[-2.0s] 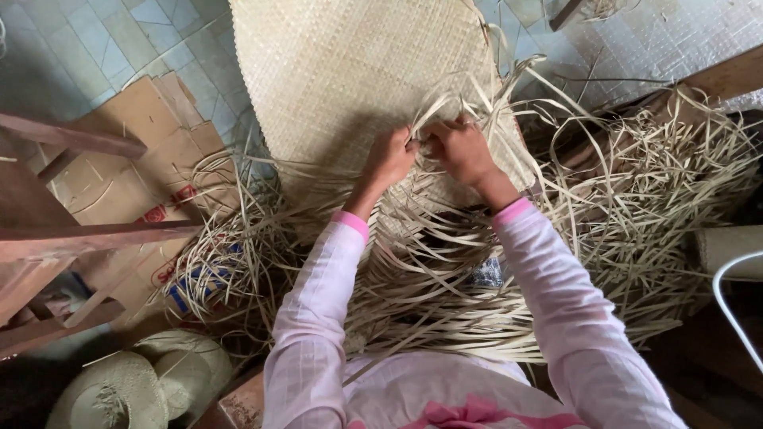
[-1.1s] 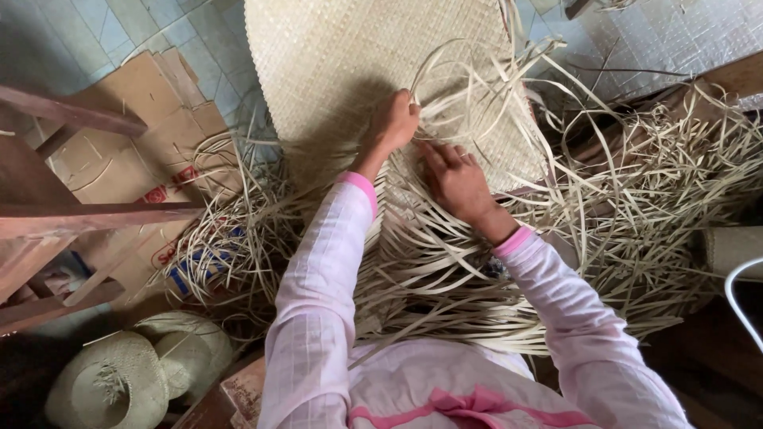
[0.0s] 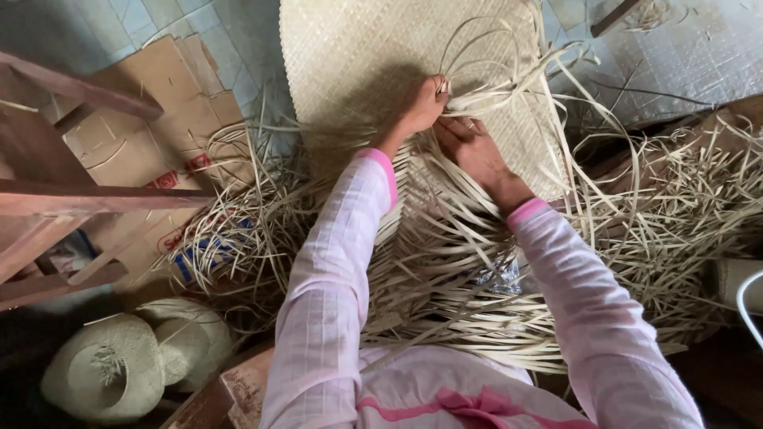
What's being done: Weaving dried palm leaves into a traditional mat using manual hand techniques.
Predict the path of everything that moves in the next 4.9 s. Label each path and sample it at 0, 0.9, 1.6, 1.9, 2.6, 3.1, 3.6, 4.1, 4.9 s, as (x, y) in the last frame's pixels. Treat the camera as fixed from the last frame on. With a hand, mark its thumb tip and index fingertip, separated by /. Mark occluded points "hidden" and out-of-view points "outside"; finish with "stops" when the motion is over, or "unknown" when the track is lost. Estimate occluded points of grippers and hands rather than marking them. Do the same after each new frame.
bunch of dried palm leaf strips: (489, 89) (496, 97) (503, 85) (506, 92) (510, 84) (506, 88) (511, 86) (500, 90) (498, 84)
left hand: (443, 96)/(441, 100) (436, 108)/(443, 107) (457, 108)/(452, 109) (449, 105)/(443, 108) (450, 103)/(450, 103) (452, 106)/(449, 105) (448, 109)/(440, 117) (455, 110)/(446, 116) (456, 106)/(453, 111)
right hand: (431, 152)/(431, 127) (469, 188)/(464, 198) (484, 101)/(476, 96) (464, 127)/(471, 118) (453, 114)/(471, 107) (458, 110)/(466, 116) (489, 102)/(498, 96) (468, 113)/(471, 116) (464, 110)/(466, 108)

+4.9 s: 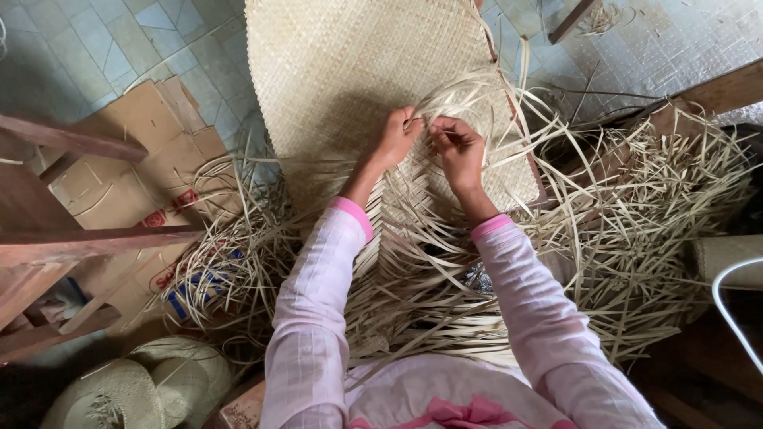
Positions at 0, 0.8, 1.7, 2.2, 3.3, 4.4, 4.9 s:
left hand: (425, 122)/(423, 126) (428, 120)/(424, 122) (416, 123)/(411, 124) (413, 124)/(412, 128) (416, 126)/(424, 119) (421, 121)/(426, 109) (420, 127)/(422, 112)
right hand: (431, 125)/(433, 122) (422, 126)/(425, 131) (417, 133)/(428, 147) (419, 129)/(423, 144) (417, 122)/(421, 126) (420, 135)/(437, 146) (424, 145)/(442, 155)

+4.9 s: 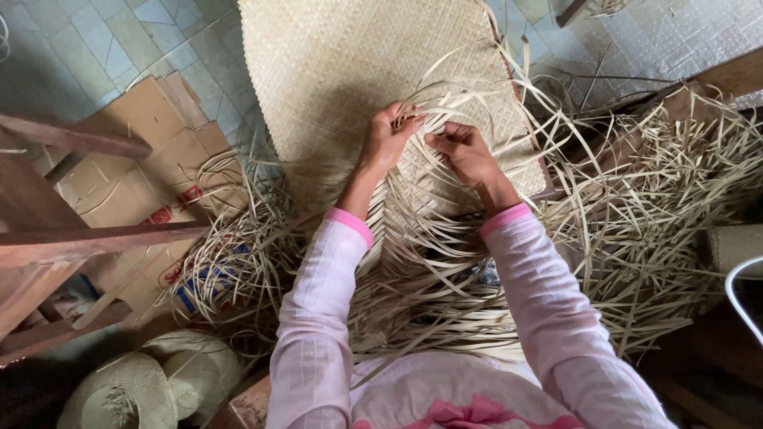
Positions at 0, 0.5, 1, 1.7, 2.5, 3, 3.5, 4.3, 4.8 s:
woven palm leaf mat: (384, 116) (384, 118) (387, 117) (383, 116) (385, 114) (382, 114) (386, 119) (411, 119) (411, 119)
bunch of dried palm leaf strips: (455, 98) (463, 104) (468, 111) (469, 106) (486, 99) (476, 99) (531, 104) (568, 130) (596, 95)
left hand: (419, 120)/(421, 104) (432, 119)/(430, 117) (421, 113)/(422, 108) (429, 122)/(421, 125) (434, 130)/(430, 127) (429, 133)/(425, 137) (427, 132)/(422, 139) (439, 156)/(423, 71) (524, 76)/(542, 81)
right hand: (423, 139)/(441, 148) (433, 122)/(444, 133) (434, 126)/(450, 136) (440, 131)/(447, 129) (463, 124)/(473, 128) (449, 120)/(448, 112) (529, 68)/(584, 46) (727, 122)/(692, 108) (697, 123)/(699, 129)

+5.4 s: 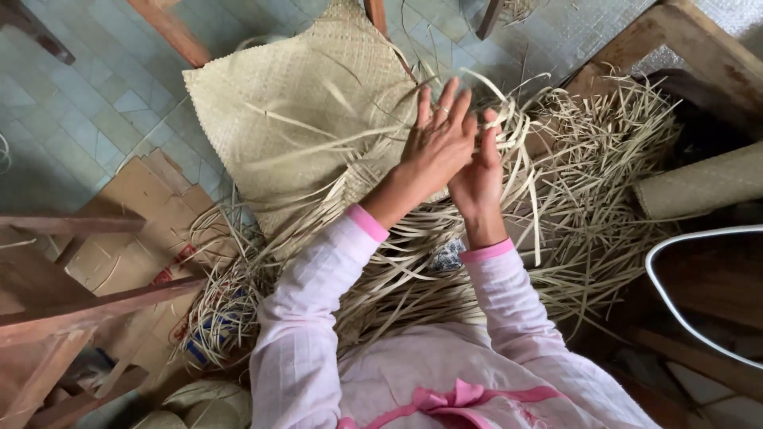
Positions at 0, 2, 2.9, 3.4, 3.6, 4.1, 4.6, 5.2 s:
bunch of dried palm leaf strips: (501, 125) (416, 63) (461, 27) (447, 29) (456, 94) (452, 112) (420, 59) (463, 62)
left hand: (480, 152)/(474, 103) (119, 43)/outside (227, 62)/(239, 41) (350, 77)/(336, 73) (434, 123)/(454, 109) (421, 125)/(424, 118) (284, 12)/outside (429, 88)/(423, 62)
right hand: (491, 129)/(484, 111) (515, 132)/(514, 138) (592, 120)/(586, 114) (515, 89)/(517, 110) (462, 129)/(458, 134) (455, 152)/(448, 135) (560, 137)/(532, 99) (490, 126)/(469, 114)

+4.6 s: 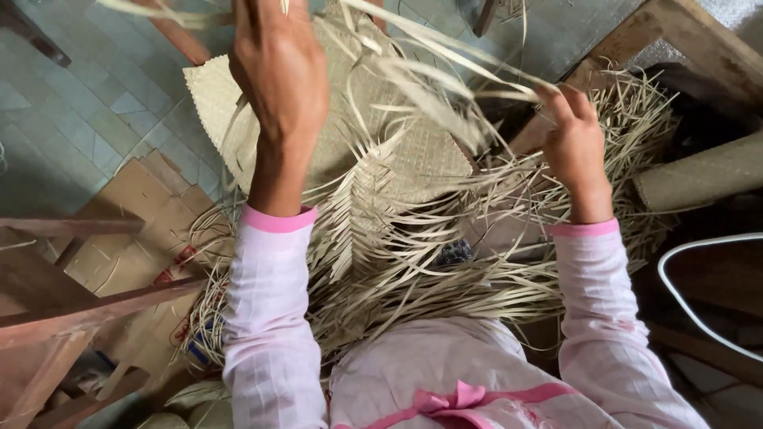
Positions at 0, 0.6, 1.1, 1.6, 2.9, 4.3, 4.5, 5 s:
woven palm leaf mat: (336, 143) (336, 143) (336, 143) (336, 143) (336, 143) (328, 122) (329, 125) (342, 121)
bunch of dried palm leaf strips: (423, 48) (468, 49) (426, 50) (432, 20) hidden (346, 103) (350, 106) (354, 106)
left hand: outside (434, 74)/(428, 48) unknown
right hand: (562, 126)/(534, 89) (494, 114)/(473, 102) (527, 131)/(524, 127) (499, 182)/(486, 159) (440, 151)/(450, 129) (392, 163)/(398, 154) (390, 170)/(402, 153) (392, 184)/(393, 170)

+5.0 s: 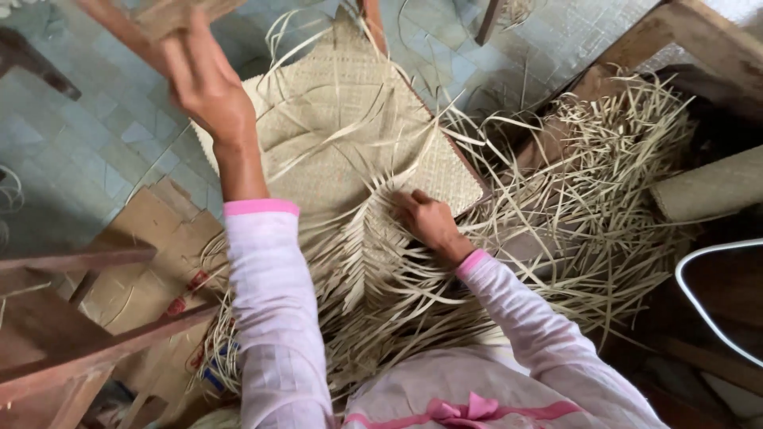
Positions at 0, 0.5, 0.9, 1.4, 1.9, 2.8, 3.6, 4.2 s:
bunch of dried palm leaf strips: (346, 129) (346, 129) (346, 129) (346, 129) (346, 129) (346, 129) (346, 129) (357, 146)
left hand: (204, 36)/(203, 15) (250, 128)/(249, 123) (375, 194)/(371, 199) (379, 192)/(379, 190) (380, 190)/(377, 193) (381, 194)/(379, 196) (388, 190)/(385, 188) (391, 181)/(385, 184)

